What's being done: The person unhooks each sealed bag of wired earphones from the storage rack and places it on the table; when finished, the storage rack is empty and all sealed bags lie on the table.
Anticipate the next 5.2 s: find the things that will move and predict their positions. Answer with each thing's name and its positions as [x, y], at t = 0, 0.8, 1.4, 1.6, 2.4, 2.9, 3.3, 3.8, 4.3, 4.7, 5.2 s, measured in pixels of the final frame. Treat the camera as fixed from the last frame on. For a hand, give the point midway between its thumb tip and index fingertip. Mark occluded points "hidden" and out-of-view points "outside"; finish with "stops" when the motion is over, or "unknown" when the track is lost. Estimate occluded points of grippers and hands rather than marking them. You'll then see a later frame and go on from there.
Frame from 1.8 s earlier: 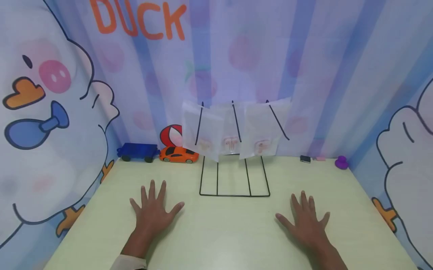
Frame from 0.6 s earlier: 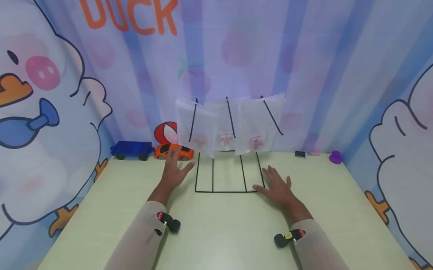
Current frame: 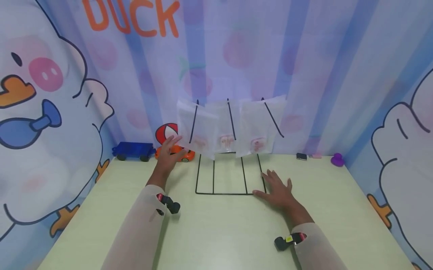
white sealed bag of pink earphones: [198, 129] [197, 129] [196, 130] [197, 131] [200, 137] [198, 142] [197, 146] [198, 151] [197, 156] [198, 162] [196, 169]
left hand: [187, 141] [192, 143] [197, 148] [198, 149] [201, 155] [198, 160] [196, 164] [197, 170] [196, 176] [196, 182] [196, 190]

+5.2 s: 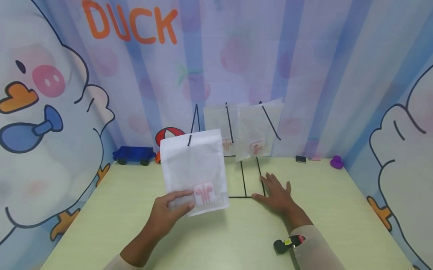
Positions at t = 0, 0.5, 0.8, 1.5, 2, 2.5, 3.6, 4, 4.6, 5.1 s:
white sealed bag of pink earphones: [195, 172] [192, 181] [191, 181] [199, 188] [192, 188] [179, 187] [169, 189] stops
left hand: [195, 193] [193, 202] [192, 202] [196, 209] [190, 204] [178, 199] [166, 193] [167, 194] [163, 192] [162, 193]

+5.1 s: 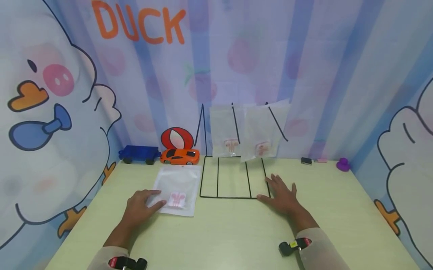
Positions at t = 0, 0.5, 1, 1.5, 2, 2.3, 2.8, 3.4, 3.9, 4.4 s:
left hand: [167, 192] [167, 192] [167, 190] [175, 184] [192, 174] [199, 168] [212, 161] [223, 156] [228, 155] [231, 153]

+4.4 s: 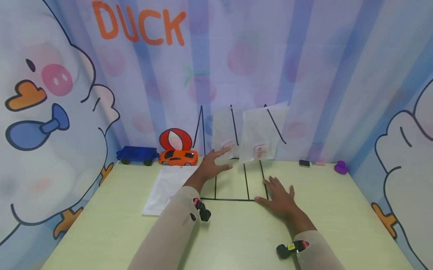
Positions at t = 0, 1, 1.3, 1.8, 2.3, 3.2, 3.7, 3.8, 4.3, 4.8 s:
white sealed bag of pink earphones: [227, 135] [226, 140] [225, 141] [225, 146] [224, 149] [224, 158] [225, 162] [225, 164] [227, 170] [227, 175]
left hand: [229, 154] [223, 158] [222, 159] [221, 164] [219, 168] [218, 177] [217, 183] [217, 184] [218, 190] [217, 196]

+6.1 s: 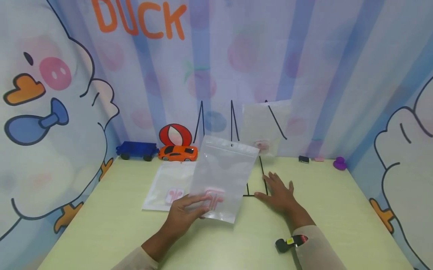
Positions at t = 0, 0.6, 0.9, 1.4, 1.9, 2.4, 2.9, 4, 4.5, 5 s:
white sealed bag of pink earphones: [223, 179] [213, 182] [205, 182] [193, 179] [174, 174] [161, 172] [144, 173] [130, 178] [132, 180] [131, 183]
left hand: [209, 198] [199, 197] [193, 195] [183, 191] [168, 186] [156, 183] [140, 181] [121, 180] [124, 182] [124, 184]

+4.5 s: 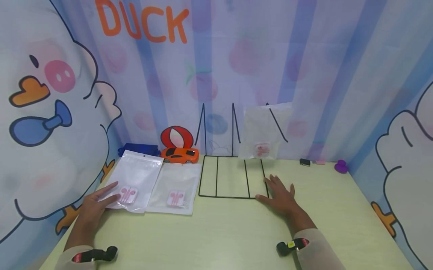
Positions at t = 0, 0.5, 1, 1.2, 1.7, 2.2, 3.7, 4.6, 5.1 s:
left hand: [125, 184] [125, 186] [126, 187] [126, 189] [126, 190] [128, 187] [197, 176] [221, 180] [225, 183]

